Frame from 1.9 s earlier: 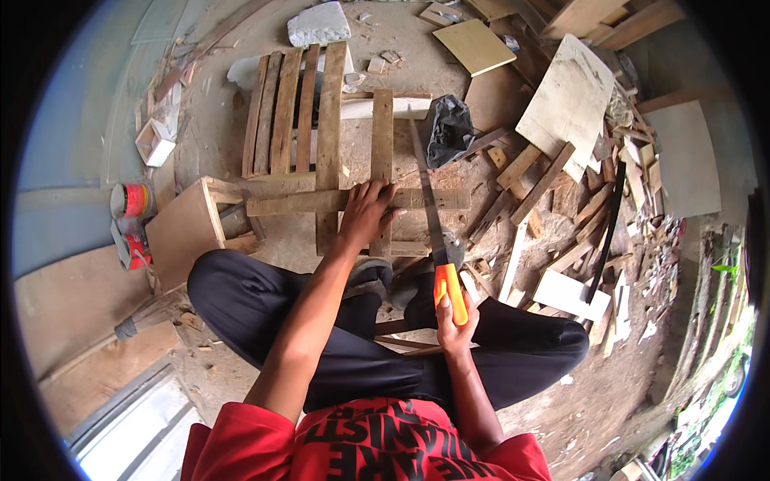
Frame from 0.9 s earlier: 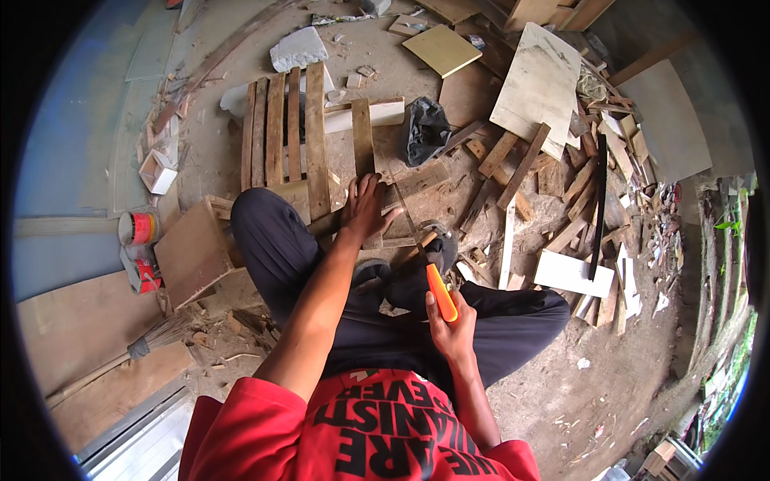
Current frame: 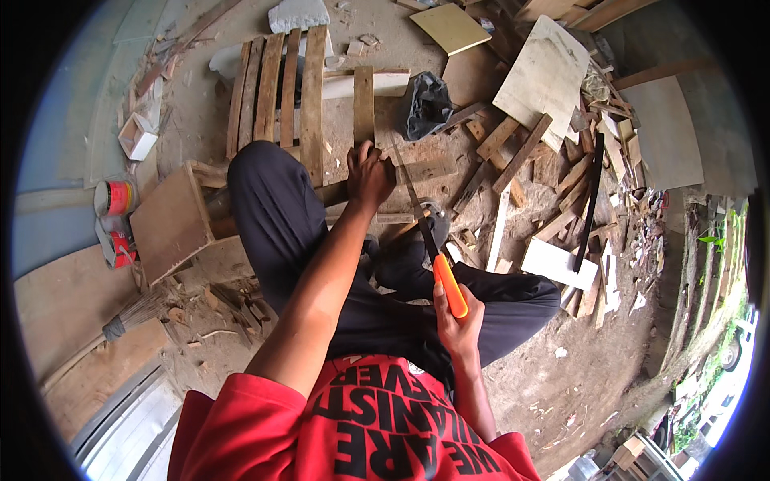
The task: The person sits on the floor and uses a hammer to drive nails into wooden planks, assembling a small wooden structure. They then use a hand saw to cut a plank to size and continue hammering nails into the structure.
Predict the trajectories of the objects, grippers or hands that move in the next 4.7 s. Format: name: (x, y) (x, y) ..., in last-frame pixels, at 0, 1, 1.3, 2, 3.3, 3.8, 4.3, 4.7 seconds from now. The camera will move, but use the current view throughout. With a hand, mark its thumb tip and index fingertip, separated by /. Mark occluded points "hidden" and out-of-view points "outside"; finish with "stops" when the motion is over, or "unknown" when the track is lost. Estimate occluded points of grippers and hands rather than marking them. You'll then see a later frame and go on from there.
hand saw with orange handle: (428, 238) (427, 253) (427, 243) (426, 246) (426, 239) (419, 209) (430, 258) (417, 213)
right hand: (437, 285)/(447, 305) (428, 295)/(442, 318) (433, 290)/(444, 312) (431, 291)/(443, 313) (434, 284)/(441, 302) (423, 258)/(428, 257) (434, 317)/(443, 326) (424, 265)/(427, 272)

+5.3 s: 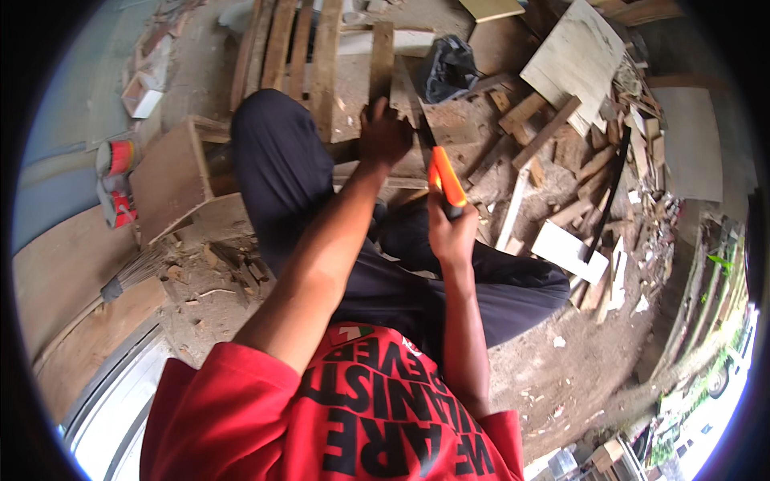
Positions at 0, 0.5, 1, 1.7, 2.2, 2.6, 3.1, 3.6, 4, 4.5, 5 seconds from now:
hand saw with orange handle: (431, 146) (437, 231) (442, 228) (434, 196) (432, 141) (444, 238) (429, 159) (433, 155) (441, 240) (426, 145) (436, 175)
right hand: (434, 197)/(435, 206) (436, 285)/(438, 292) (438, 289)/(440, 294) (433, 254)/(437, 266) (434, 189)/(437, 199) (449, 307)/(447, 316) (426, 208)/(431, 219) (436, 205)/(438, 216) (440, 297)/(441, 308) (421, 194)/(427, 201) (442, 221)/(443, 231)

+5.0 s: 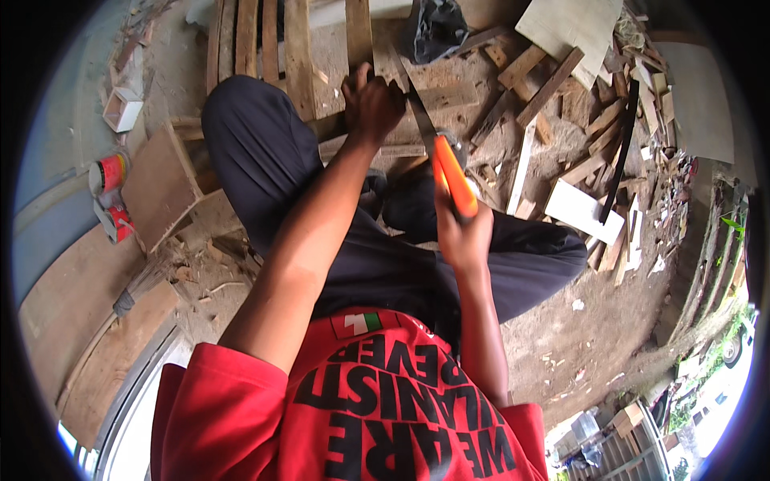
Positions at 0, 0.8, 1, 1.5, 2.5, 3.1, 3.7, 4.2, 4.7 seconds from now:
hand saw with orange handle: (432, 138) (518, 143) (524, 153) (538, 168) (526, 169) (457, 201) (437, 185) (432, 191) (471, 194)
long weathered wooden plank: (373, 115) (354, 111) (366, 103) (370, 96) (369, 94) (371, 118) (370, 131) (371, 136) (372, 126)
left hand: (398, 85)/(389, 90) (372, 70)/(369, 76) (383, 66)/(371, 56) (403, 80)/(391, 59) (407, 101)/(395, 73) (415, 132)/(409, 99) (395, 85)/(380, 66) (395, 99)/(386, 92) (408, 103)/(396, 107)
right hand: (443, 189)/(445, 199) (502, 192)/(492, 212) (511, 195)/(499, 211) (522, 197)/(507, 212) (501, 203)/(490, 208) (439, 251)/(441, 253) (419, 252)/(424, 258) (421, 248)/(426, 266) (458, 258)/(464, 281)

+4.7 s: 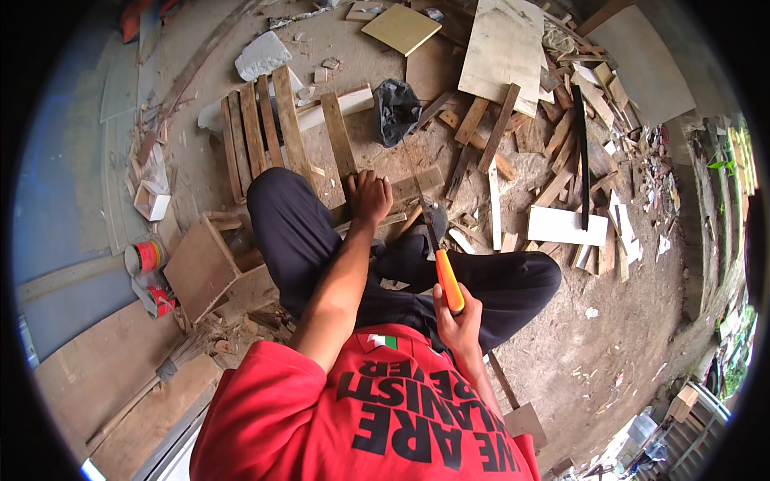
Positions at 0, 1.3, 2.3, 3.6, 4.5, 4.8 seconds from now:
hand saw with orange handle: (434, 238) (396, 198) (401, 190) (430, 278) (398, 196) (433, 271)
left hand: (387, 181)/(380, 185) (372, 171)/(350, 152) stops
right hand: (435, 286)/(445, 303) (402, 239)/(413, 249) (412, 218)/(414, 220) (439, 336)/(447, 345) (403, 237)/(413, 243) (442, 328)/(451, 340)

